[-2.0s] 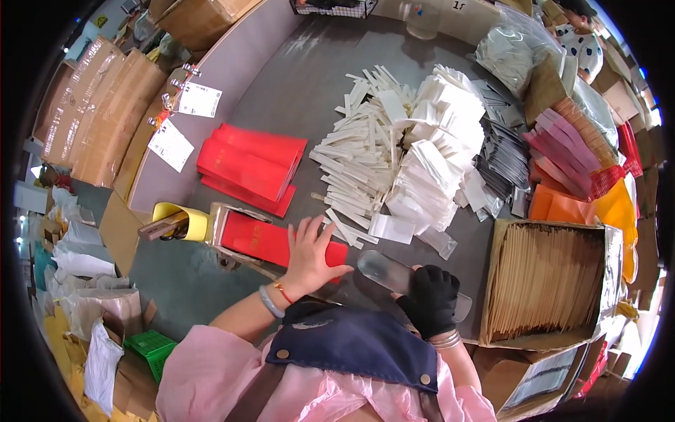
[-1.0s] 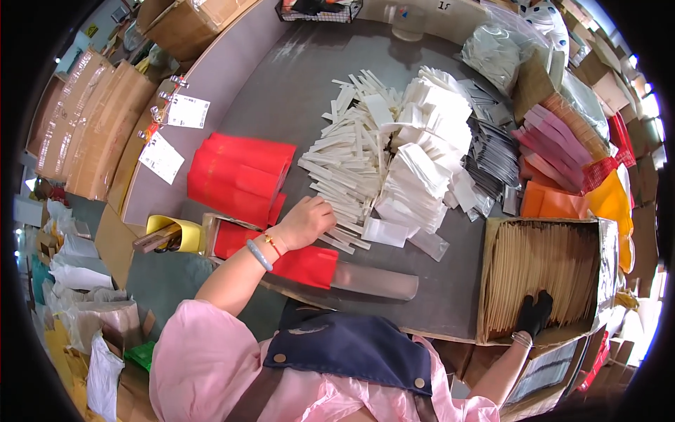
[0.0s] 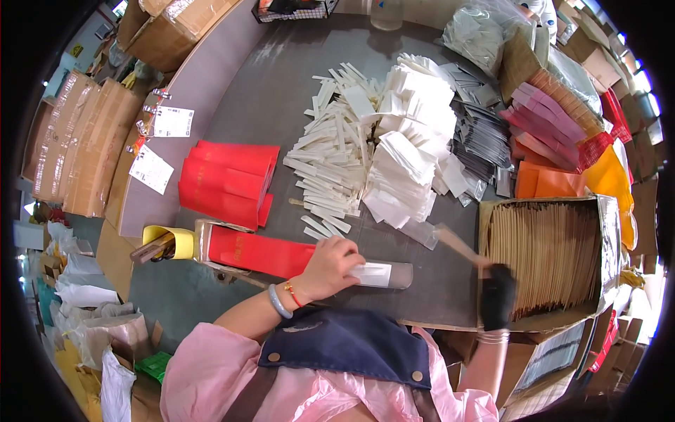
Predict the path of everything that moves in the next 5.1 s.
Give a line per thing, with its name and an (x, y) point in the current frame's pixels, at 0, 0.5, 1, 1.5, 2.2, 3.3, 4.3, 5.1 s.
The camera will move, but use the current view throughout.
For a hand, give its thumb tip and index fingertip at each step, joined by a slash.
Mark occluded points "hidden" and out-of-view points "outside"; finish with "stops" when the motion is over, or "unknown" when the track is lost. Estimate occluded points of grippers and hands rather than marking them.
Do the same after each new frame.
long metal scoop: (356, 273) (356, 273) (386, 268) (406, 267) (397, 277) (360, 271) stops
red paper sleeve: (269, 255) (277, 255) (282, 252) (268, 148) (237, 154) stops
pair of wooden chopsticks: (462, 248) (370, 267) hidden hidden hidden hidden hidden hidden
paper-wrapped toothpick: hidden hidden hidden hidden hidden (346, 236) (341, 222) hidden
left hand: (354, 281)/(355, 266) (345, 287)/(353, 253) (338, 271)/(347, 266) (281, 169)/(284, 156) (332, 269)/(307, 227) (330, 237)/(329, 232) (333, 228)/(332, 224) (380, 241)/(381, 233)
right hand: (489, 276)/(490, 265) (399, 274)/(401, 265) (386, 287)/(395, 255) (399, 284)/(414, 257) (383, 293)/(395, 262) (446, 177)/(459, 168) (434, 244)/(438, 221) (528, 282)/(535, 279)

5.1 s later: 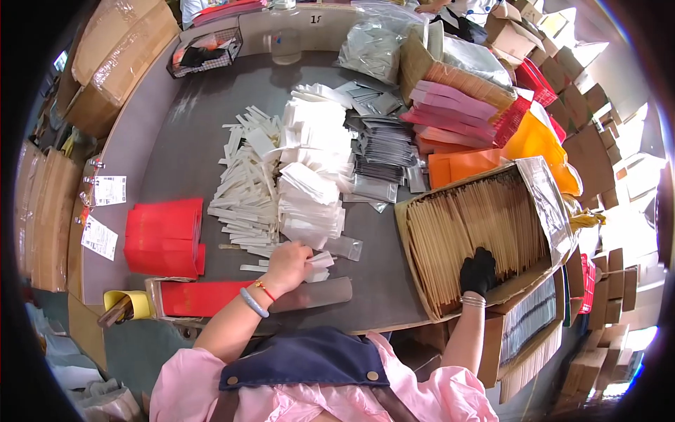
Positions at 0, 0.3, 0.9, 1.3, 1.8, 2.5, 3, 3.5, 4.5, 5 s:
long metal scoop: (301, 295) (301, 295) (301, 295) (322, 285) (352, 282) (317, 298) (298, 297) stops
red paper sleeve: (216, 299) (216, 299) (216, 299) (219, 297) (187, 234) (172, 189) stops
pair of wooden chopsticks: hidden (489, 217) (295, 296) hidden hidden hidden hidden hidden hidden hidden
white napkin packet: (316, 262) (307, 282) (287, 298) hidden hidden hidden hidden hidden hidden hidden
white napkin packet: hidden (311, 262) (311, 262) (311, 262) (311, 262) (311, 262) (319, 261) (323, 265) (304, 298) (303, 297)
left hand: (308, 264)/(307, 257) (301, 285)/(300, 275) (281, 318)/(275, 284) (293, 308)/(293, 277) (225, 263)/(226, 256) (275, 300)/(246, 268) (275, 263)/(271, 261) (310, 261)/(308, 258) (294, 302)/(294, 288) (277, 305)/(272, 288)
right hand: (470, 259)/(476, 254) (482, 253)/(480, 255) (329, 295)/(325, 287) (302, 301)/(305, 286) (338, 299)/(348, 270) (301, 315)/(304, 288) (330, 272)/(325, 255) (462, 263)/(472, 256) (464, 259)/(471, 252) (475, 255)/(479, 251)

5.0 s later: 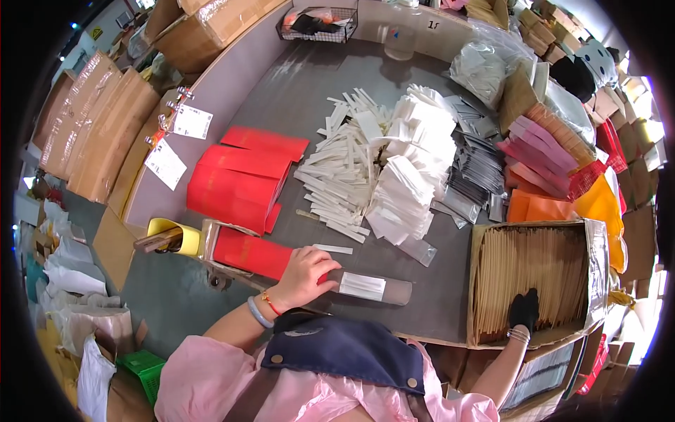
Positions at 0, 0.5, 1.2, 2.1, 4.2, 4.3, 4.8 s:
long metal scoop: (355, 285) (355, 285) (377, 279) (393, 292) (355, 285) stops
red paper sleeve: (271, 260) (270, 260) (289, 263) (248, 165) hidden hidden hidden
left hand: (334, 286)/(337, 268) (323, 297)/(331, 265) (351, 285)/(363, 266) (330, 281)/(311, 241) (328, 175)/(328, 148) (331, 222)/(341, 203) (377, 249)/(385, 245)
right hand: (521, 298)/(526, 295) (425, 306)/(420, 294) (360, 290)/(373, 269) (376, 305)/(389, 278) (402, 246)/(402, 228) (389, 254)/(393, 237) (395, 234)/(397, 205)

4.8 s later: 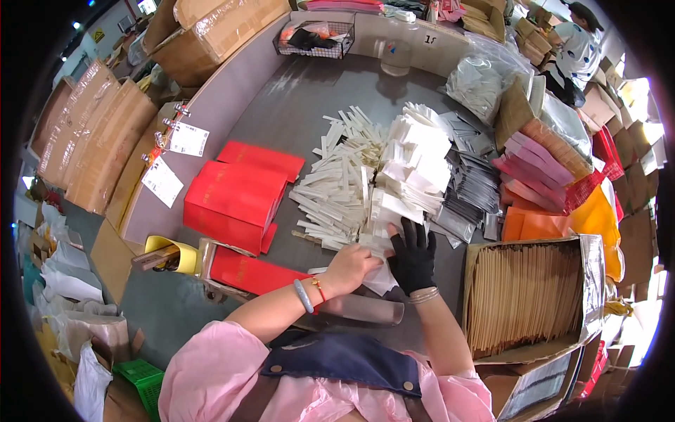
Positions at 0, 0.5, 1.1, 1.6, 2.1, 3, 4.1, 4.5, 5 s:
long metal scoop: (349, 306) (349, 306) (349, 306) (349, 306) (349, 306) (349, 306) (388, 311) (355, 305) (352, 304)
red paper sleeve: (264, 275) (264, 275) (264, 275) (264, 275) (264, 275) (273, 282) (249, 181) hidden hidden
pair of wooden chopsticks: hidden hidden hidden hidden (456, 271) (369, 303) hidden hidden hidden
white napkin packet: hidden hidden (362, 275) (362, 275) (363, 272) (344, 303) hidden hidden hidden
left hand: (371, 269)/(379, 265) (366, 262)/(372, 258) (331, 236)/(329, 233) (339, 273)/(336, 266) (350, 281)/(346, 271) (333, 318)/(343, 286) (325, 299)/(305, 260) (330, 288)/(319, 259) (326, 257)/(323, 256)
right hand: (390, 253)/(391, 226) (416, 249)/(425, 223) (518, 318)/(528, 314) (521, 313)/(524, 313) (475, 302)/(474, 299) (396, 309)/(399, 302) (373, 325)/(386, 299) (346, 313)/(357, 288) (511, 315)/(520, 310)

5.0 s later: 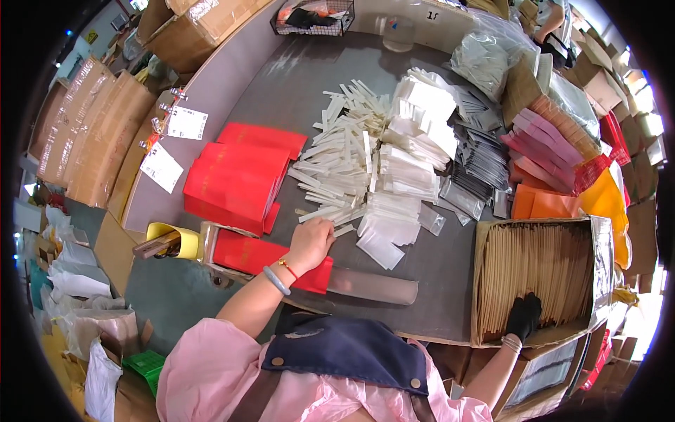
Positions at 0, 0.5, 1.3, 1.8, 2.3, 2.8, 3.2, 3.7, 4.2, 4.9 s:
long metal scoop: (359, 284) (359, 284) (359, 284) (359, 284) (359, 284) (380, 282) (408, 278) (393, 291) (367, 284) (355, 284)
red paper sleeve: (270, 260) (270, 260) (270, 260) (270, 260) (272, 262) (288, 265) (262, 208) (237, 166) stops
pair of wooden chopsticks: hidden hidden (462, 255) (418, 255) (373, 287) hidden hidden hidden hidden hidden
white napkin packet: (381, 250) (381, 250) (381, 257) (377, 267) (360, 285) hidden hidden hidden hidden hidden
left hand: (332, 236)/(329, 235) (372, 243)/(376, 238) (367, 258)/(365, 245) (361, 271)/(359, 265) (329, 299)/(335, 266) (352, 293)/(365, 265) (301, 236)/(303, 232) (332, 279)/(307, 236) (334, 275)/(314, 234) (312, 216)/(309, 210)
right hand: (521, 298)/(531, 293) (530, 300)/(537, 297) (445, 281)/(442, 277) (439, 285)/(437, 278) (408, 300)/(405, 289) (359, 294)/(370, 272) (395, 295)/(412, 269) (376, 306)/(390, 278) (351, 300)/(358, 272) (460, 278)/(477, 266)

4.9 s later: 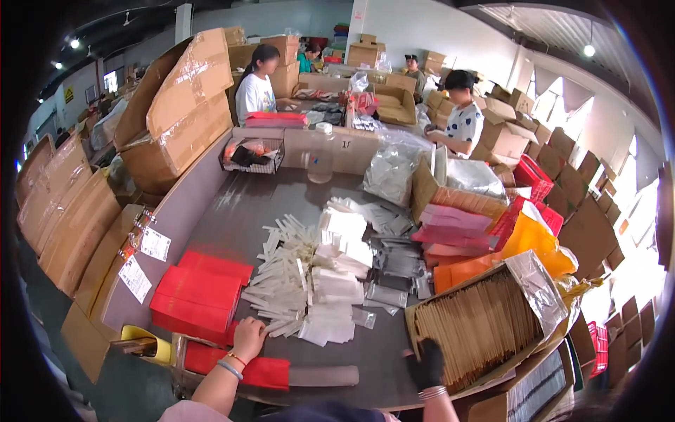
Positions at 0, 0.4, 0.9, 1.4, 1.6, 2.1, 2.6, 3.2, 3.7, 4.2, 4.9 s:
pair of wooden chopsticks: hidden hidden hidden hidden hidden hidden hidden (426, 337) (363, 339) (361, 339) (332, 379)
white napkin packet: hidden hidden hidden hidden hidden (321, 352) (319, 377) (311, 378) stops
paper-wrapped toothpick: (274, 327) (272, 336) (290, 340) hidden hidden hidden hidden hidden hidden hidden hidden
left hand: (265, 332)/(262, 327) (270, 347)/(264, 338) (283, 345)/(277, 343) (310, 339)/(310, 327) (308, 339)/(309, 323) (320, 360)/(313, 352) (313, 384)/(311, 370) (298, 384)/(296, 377) (301, 384)/(299, 378) (301, 383)/(299, 380) (291, 388)/(289, 371)
right hand: (404, 355)/(417, 342) (464, 354)/(474, 347) (468, 347)/(478, 337) (472, 346)/(477, 339) (470, 346)/(476, 339) (471, 345)/(476, 339) (471, 345)/(476, 340) (437, 356)/(436, 354) (372, 368)/(368, 367) (369, 371)/(361, 373) (366, 385)/(359, 376)

